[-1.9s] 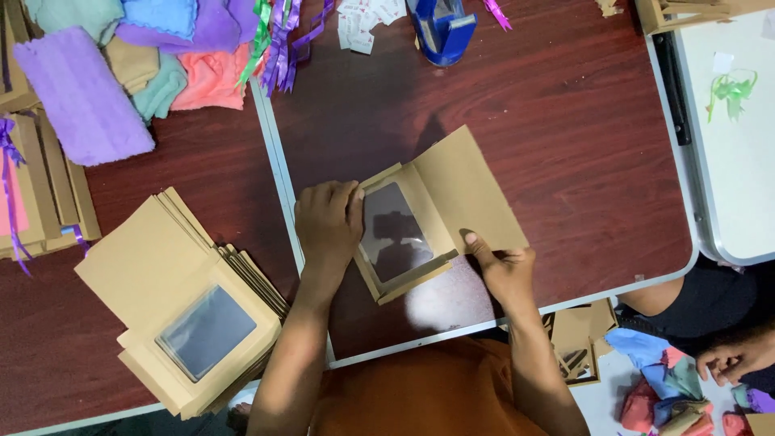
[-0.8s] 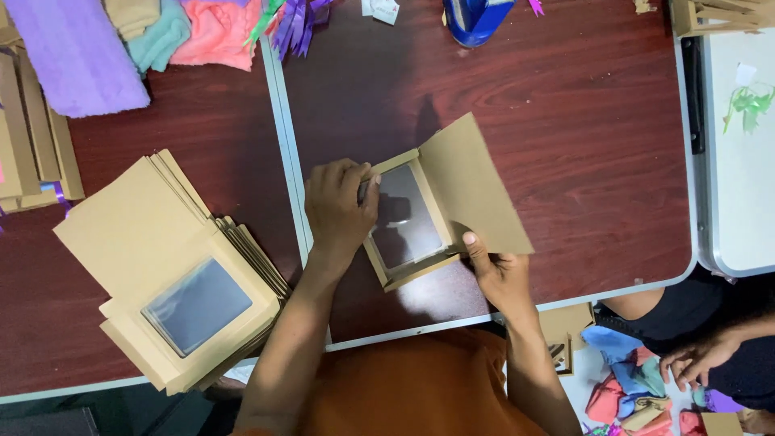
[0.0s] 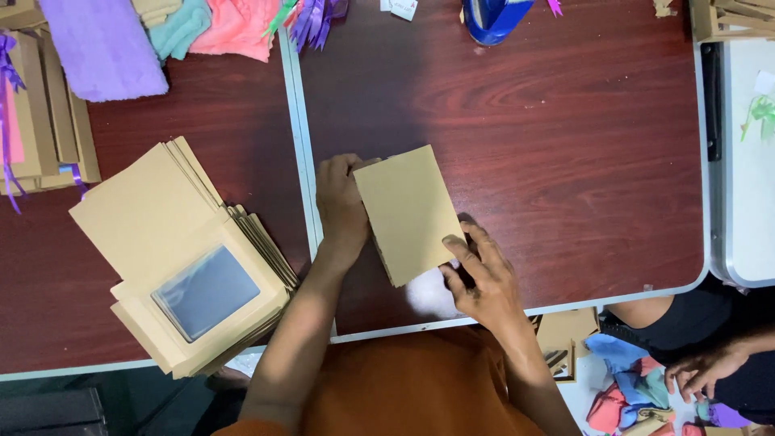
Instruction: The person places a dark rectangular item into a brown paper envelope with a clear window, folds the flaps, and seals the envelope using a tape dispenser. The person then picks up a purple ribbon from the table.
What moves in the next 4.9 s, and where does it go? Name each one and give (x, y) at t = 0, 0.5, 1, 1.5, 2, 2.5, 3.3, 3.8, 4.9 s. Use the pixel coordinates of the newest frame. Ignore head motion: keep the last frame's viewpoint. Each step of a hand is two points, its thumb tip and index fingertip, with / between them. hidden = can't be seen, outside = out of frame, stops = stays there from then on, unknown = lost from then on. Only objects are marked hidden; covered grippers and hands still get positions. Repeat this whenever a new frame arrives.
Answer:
brown cardboard window box: (409, 216) (415, 208) (415, 193) (415, 214) (420, 235) (412, 226) (420, 227) (429, 229) (427, 229)
left hand: (364, 171)/(367, 162) (359, 184)/(363, 165) (360, 196)/(354, 177) (392, 223)/(376, 178) (397, 211)/(384, 196) (401, 192)/(403, 166) (399, 199)/(396, 179) (398, 201)/(399, 183) (390, 195)/(388, 184)
right hand: (444, 262)/(445, 243) (447, 255)/(451, 239) (444, 251)/(440, 242) (466, 220)/(472, 212) (452, 213)/(448, 202) (395, 281)/(432, 214) (434, 279)/(431, 209) (381, 261)/(408, 197) (463, 189)/(469, 178)

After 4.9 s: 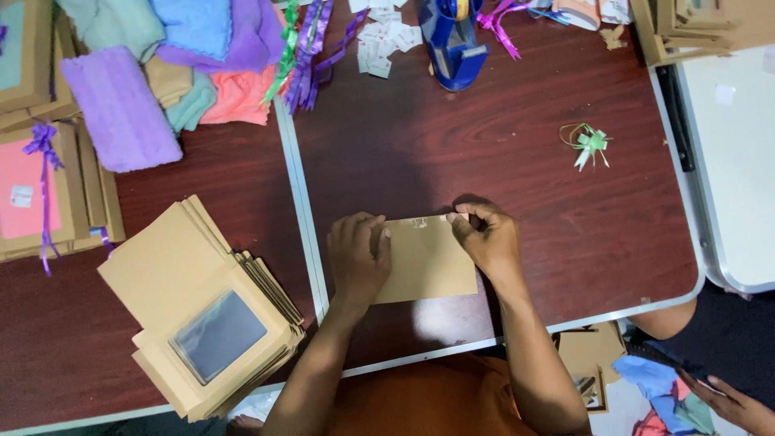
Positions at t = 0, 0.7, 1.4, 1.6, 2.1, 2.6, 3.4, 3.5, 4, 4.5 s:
brown cardboard window box: (421, 258) (420, 258) (418, 236) stops
left hand: (383, 230)/(381, 220) (380, 229)/(380, 219) (372, 215)/(371, 205) (371, 214)/(374, 203) (368, 221)/(376, 198) (382, 217)/(375, 205) (385, 214)/(376, 203) (384, 213)/(376, 202) (380, 217)/(378, 202) (378, 217)/(378, 202)
right hand: (452, 218)/(457, 208) (456, 216)/(452, 207) (443, 184)/(439, 177) (439, 182)/(436, 173) (436, 181)/(438, 175) (435, 182)/(435, 174) (441, 180)/(446, 176) (440, 180)/(445, 175) (439, 181)/(446, 174) (450, 178)/(447, 174)

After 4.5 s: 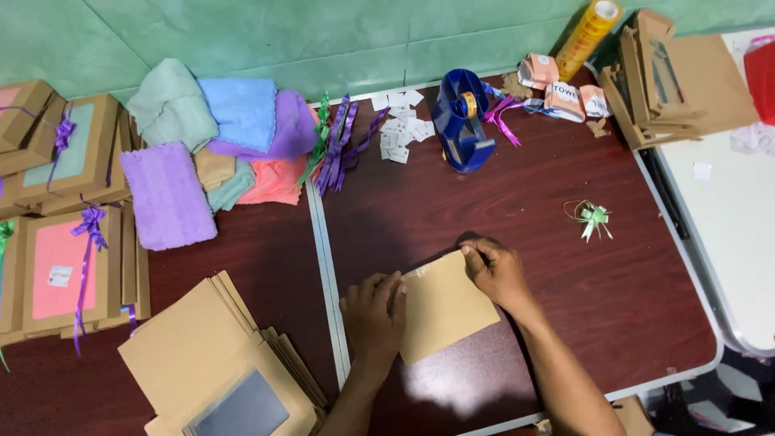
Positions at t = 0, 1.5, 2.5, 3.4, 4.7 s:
piece of clear tape: hidden hidden (479, 145) (480, 149) (466, 270)
right hand: (466, 250)/(462, 245) (497, 193)/(487, 199) (485, 139)/(483, 142) (478, 154)/(480, 157) (472, 269)/(475, 261)

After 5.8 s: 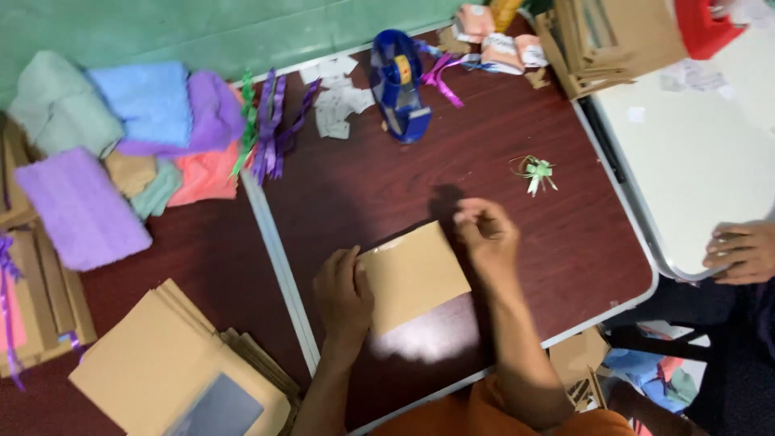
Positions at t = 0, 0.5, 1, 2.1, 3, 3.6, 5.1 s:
piece of clear tape: (459, 212) (452, 249) (555, 232) (359, 257) (364, 268) (367, 256) (381, 250)
left hand: (357, 268)/(354, 252) (360, 270)/(356, 256) (361, 270)/(358, 258) (356, 260)/(362, 258) (360, 273)/(358, 269) (364, 272)/(353, 259) (372, 265)/(372, 249)
right hand: (450, 227)/(451, 213) (443, 270)/(453, 252) (563, 215)/(597, 200) (383, 275)/(363, 250) (372, 265)/(368, 260) (375, 254)/(370, 250) (388, 247)/(387, 247)

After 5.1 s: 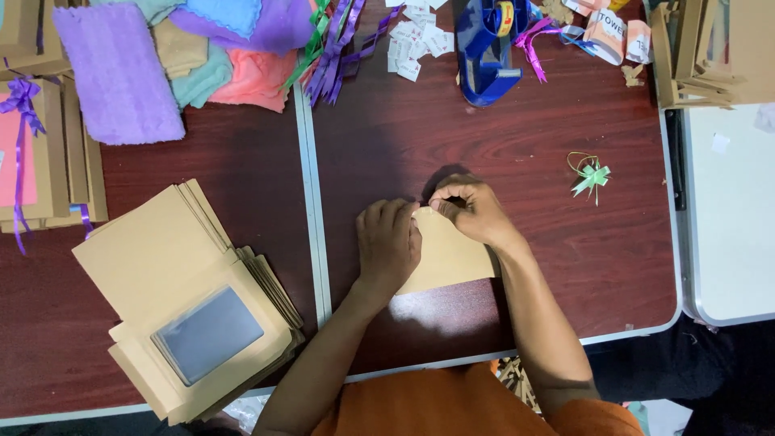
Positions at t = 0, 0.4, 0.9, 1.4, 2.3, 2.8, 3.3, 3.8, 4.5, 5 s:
brown cardboard window box: (443, 245) (443, 245) (443, 245) (443, 245) (446, 246) (448, 248) (445, 244) (435, 245) (440, 266) (451, 281)
left hand: (410, 221)/(415, 204) (410, 220)/(415, 204) (410, 221)/(416, 204) (412, 218)/(416, 204) (413, 216)/(417, 206) (416, 214)/(420, 209) (410, 213)/(414, 197) (390, 250)/(376, 228) (396, 267)/(386, 230) (407, 295)/(403, 254)
right hand: (432, 207)/(430, 207) (430, 212)/(430, 205) (432, 208)/(434, 193) (426, 209)/(425, 205) (429, 211)/(423, 202) (437, 213)/(432, 205) (496, 197)/(486, 184) (487, 236)/(489, 228) (495, 236)/(501, 216) (502, 232)/(500, 214)

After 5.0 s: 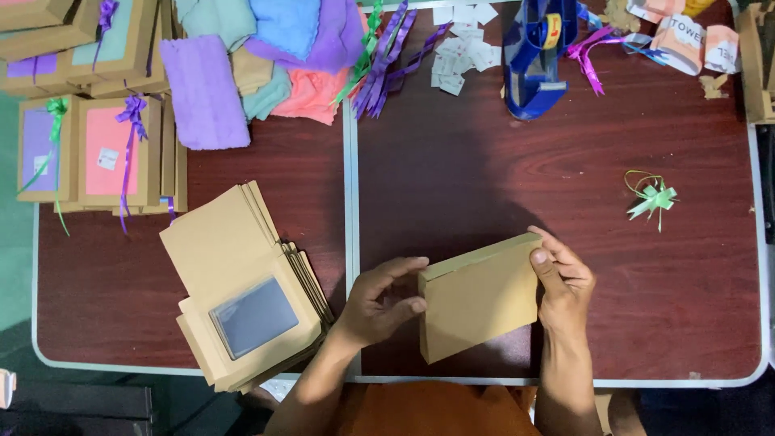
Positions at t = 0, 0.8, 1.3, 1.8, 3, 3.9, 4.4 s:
brown cardboard window box: (480, 296) (462, 277) (470, 283) (472, 296) (465, 287) (462, 249) (455, 244)
left hand: (425, 303)/(426, 263) (399, 281)/(395, 256) (408, 282)/(403, 258) (411, 291)/(416, 270) (400, 248)/(406, 244) (409, 249)/(398, 226) (409, 237)/(393, 211)
right hand: (540, 251)/(541, 232) (515, 251)/(527, 229) (520, 248)/(529, 231) (521, 246)/(526, 232) (527, 237)/(523, 226) (517, 226)/(525, 226) (499, 261)/(522, 235)

